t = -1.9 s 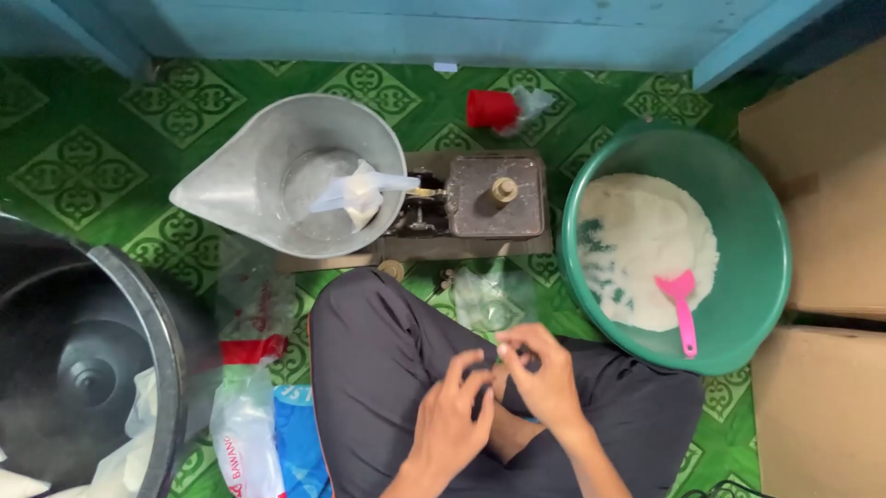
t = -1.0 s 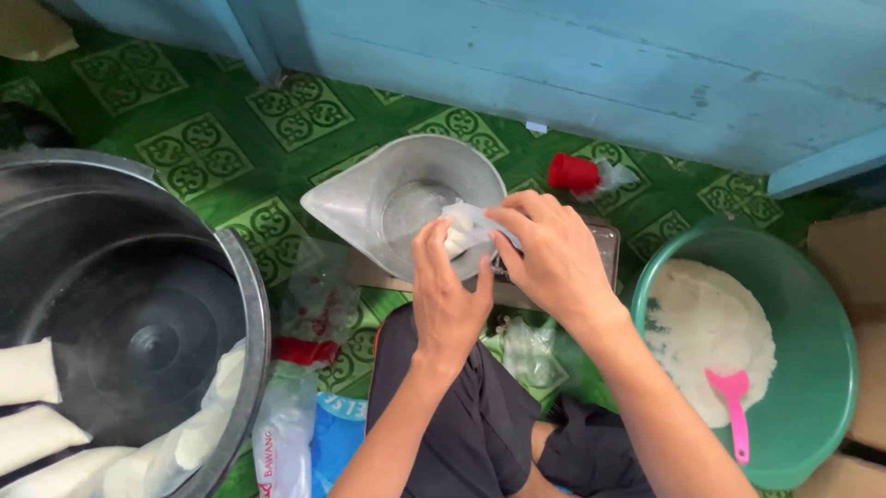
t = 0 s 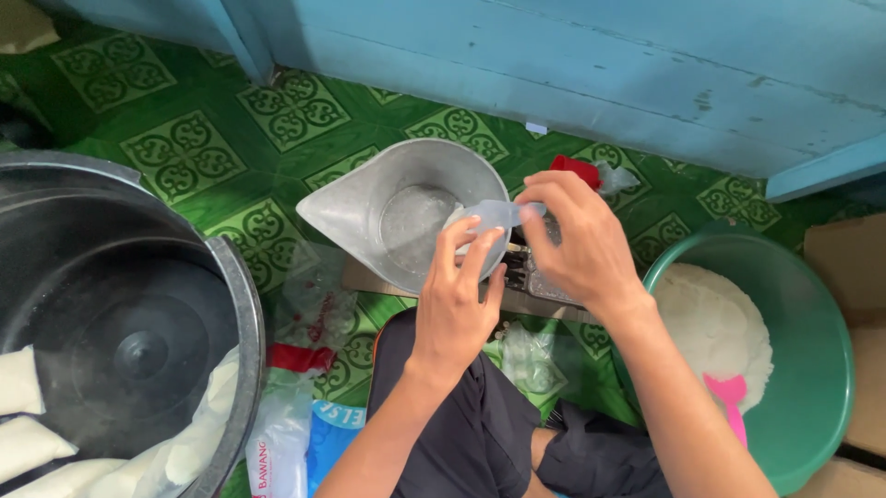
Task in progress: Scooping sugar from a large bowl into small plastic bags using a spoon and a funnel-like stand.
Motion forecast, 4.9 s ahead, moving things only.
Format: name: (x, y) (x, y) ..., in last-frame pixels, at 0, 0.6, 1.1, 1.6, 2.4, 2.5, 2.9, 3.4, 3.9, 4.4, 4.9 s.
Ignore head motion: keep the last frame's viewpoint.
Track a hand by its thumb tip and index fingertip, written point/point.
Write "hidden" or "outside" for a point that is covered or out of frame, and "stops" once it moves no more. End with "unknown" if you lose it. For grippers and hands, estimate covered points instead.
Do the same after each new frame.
pink plastic spoon: (730, 401) (730, 401) (730, 401) (730, 401) (730, 401) (730, 401) (730, 401) (762, 416) (744, 405) (755, 407) (769, 427)
left hand: (499, 266)/(497, 234) (480, 250)/(491, 251) (498, 276)/(498, 271) (510, 264)/(504, 261) (533, 307)/(520, 276) (543, 353)/(535, 332) outside/(534, 462) (538, 490)/(534, 448) (549, 479)/(537, 444) (543, 474)/(536, 432) (549, 475)/(541, 435)
right hand: (528, 206)/(521, 200) (521, 221)/(510, 195) (521, 187)/(524, 182) (521, 215)/(517, 177) (559, 228)/(572, 202) (588, 264)/(591, 238) (639, 413)/(633, 415) (738, 446)/(744, 441) (729, 426)/(745, 413) (738, 433)/(755, 419) (769, 469)/(773, 456)

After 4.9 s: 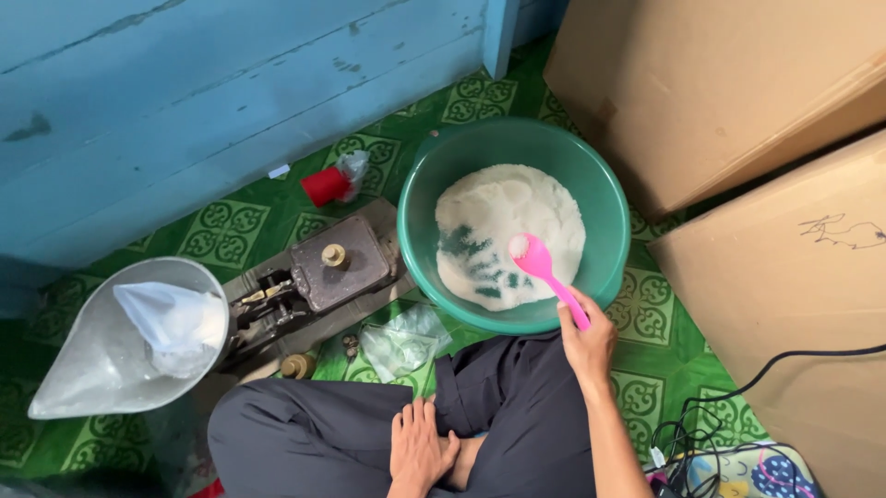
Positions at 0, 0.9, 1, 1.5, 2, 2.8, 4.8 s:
pink plastic spoon: (544, 273) (391, 290) (348, 300) (156, 319) (73, 345) (213, 292) (483, 294)
left hand: (453, 432)/(431, 405) (449, 435)/(429, 409) (449, 435)/(431, 414) (448, 430)/(434, 411) (456, 423)/(439, 413) (444, 433)/(432, 416) (458, 401)/(440, 386)
right hand: (564, 304)/(568, 290) (444, 310)/(445, 290) (403, 317)/(402, 291) (206, 325)/(199, 305) (125, 350)/(118, 351) (268, 305)/(267, 282) (500, 301)/(501, 292)

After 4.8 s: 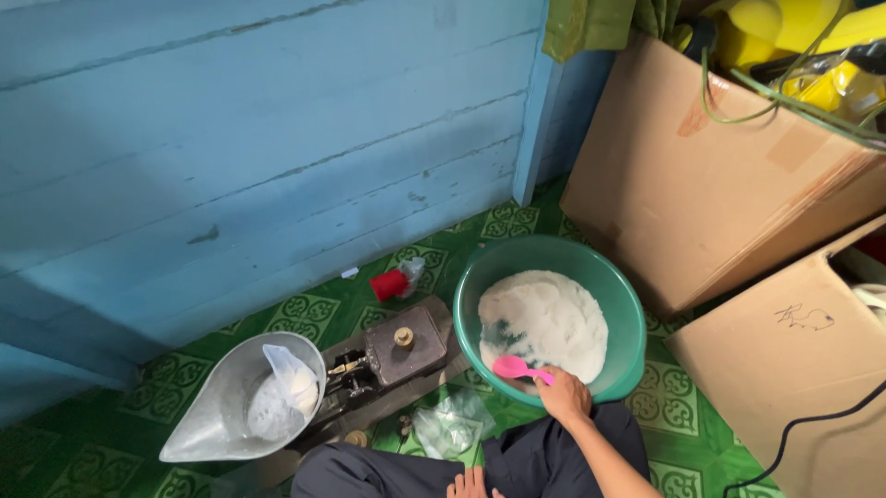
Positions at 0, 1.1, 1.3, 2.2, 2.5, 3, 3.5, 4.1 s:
pink plastic spoon: (523, 371) (542, 376) (528, 369) (537, 335) (547, 342) (533, 346) (416, 376) (337, 355)
left hand: (499, 486)/(480, 471) (497, 488)/(481, 475) (497, 489)/(481, 474) (495, 494)/(480, 477) (494, 491)/(480, 480) (493, 488)/(481, 483) (418, 484)/(431, 474) (279, 385)/(261, 386)
right hand: (538, 378)/(538, 372) (564, 385)/(560, 386) (527, 373)/(543, 383) (563, 360)/(554, 344) (576, 370)/(563, 360) (563, 366)/(561, 355) (445, 387)/(446, 374) (364, 364)/(361, 349)

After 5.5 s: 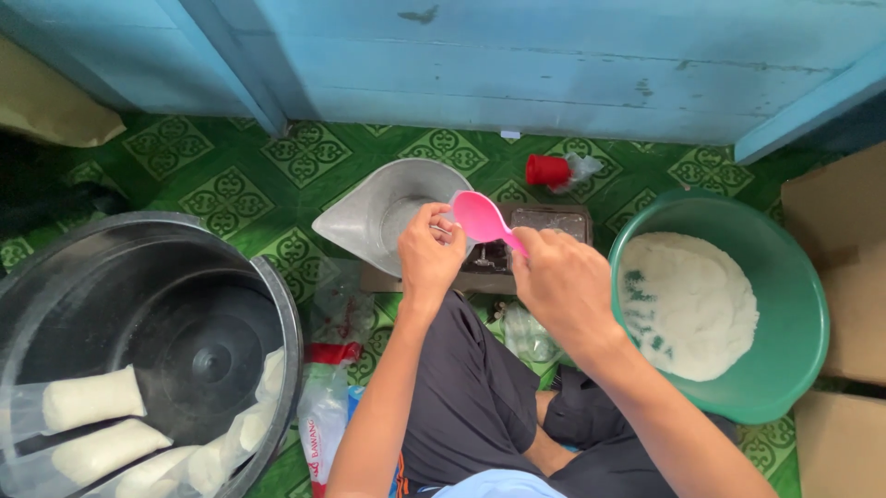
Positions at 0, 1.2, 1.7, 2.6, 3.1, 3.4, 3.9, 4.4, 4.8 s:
pink plastic spoon: (497, 230) (662, 292) (719, 331) (636, 299) (696, 302) (705, 327) (689, 313) (592, 272) (524, 248)
left hand: (454, 230)/(450, 212) (474, 219)/(460, 228) (494, 240)/(494, 222) (467, 390)/(430, 349) (468, 390)/(433, 347) (469, 391)/(433, 347) (463, 394)/(426, 350) (463, 279)/(427, 259) (448, 224)/(421, 211)
right hand: (519, 252)/(522, 240) (688, 326)/(692, 311) (736, 367)/(739, 356) (644, 317)/(638, 316) (702, 332)/(697, 324) (712, 357)/(709, 348) (713, 349)/(708, 332) (629, 304)/(618, 287) (556, 266)/(547, 256)

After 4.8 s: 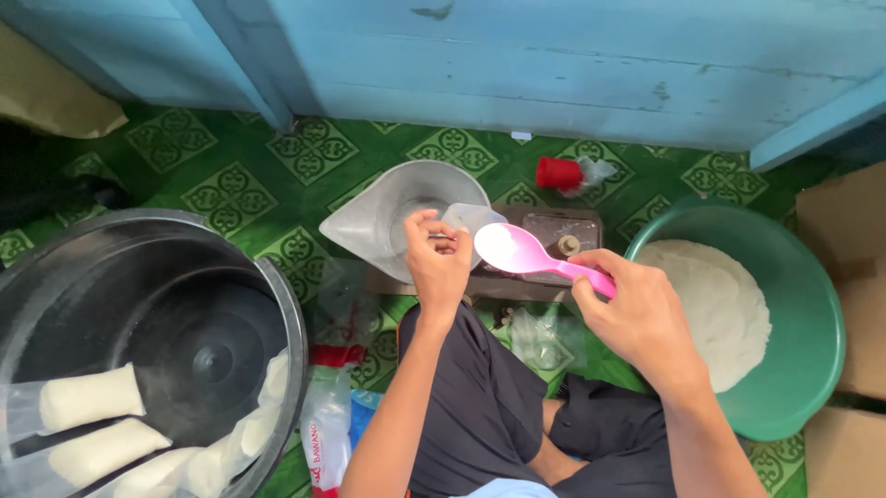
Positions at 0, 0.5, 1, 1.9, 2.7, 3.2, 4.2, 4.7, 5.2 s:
pink plastic spoon: (544, 261) (518, 235) (518, 239) (730, 336) (649, 294) (710, 306) (697, 310) (570, 252) (526, 238)
left hand: (462, 232)/(434, 217) (467, 248)/(443, 218) (476, 240)/(453, 215) (475, 383)/(467, 417) (480, 363)/(480, 402) stops
right hand: (578, 283)/(567, 271) (543, 253)/(540, 241) (539, 263)/(538, 251) (749, 368)/(745, 354) (659, 314)/(648, 311) (714, 339)/(711, 328) (732, 348)/(722, 323) (599, 282)/(593, 263) (556, 271)/(551, 249)

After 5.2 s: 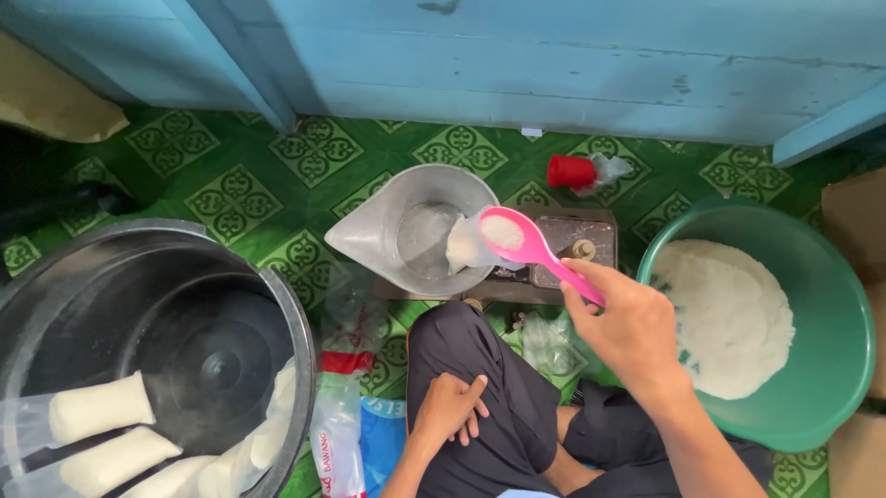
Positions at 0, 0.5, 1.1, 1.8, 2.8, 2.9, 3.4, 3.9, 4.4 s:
pink plastic spoon: (539, 252) (538, 251) (712, 287) (668, 341) (731, 326) (739, 335) (753, 340) (642, 289) (555, 258)
right hand: (571, 287)/(565, 263) (568, 287)/(563, 262) (729, 325)/(729, 306) (679, 356)/(670, 353) (736, 360)/(733, 346) (744, 367)/(741, 354) (767, 380)/(766, 362) (674, 329)/(665, 302) (586, 298)/(581, 270)

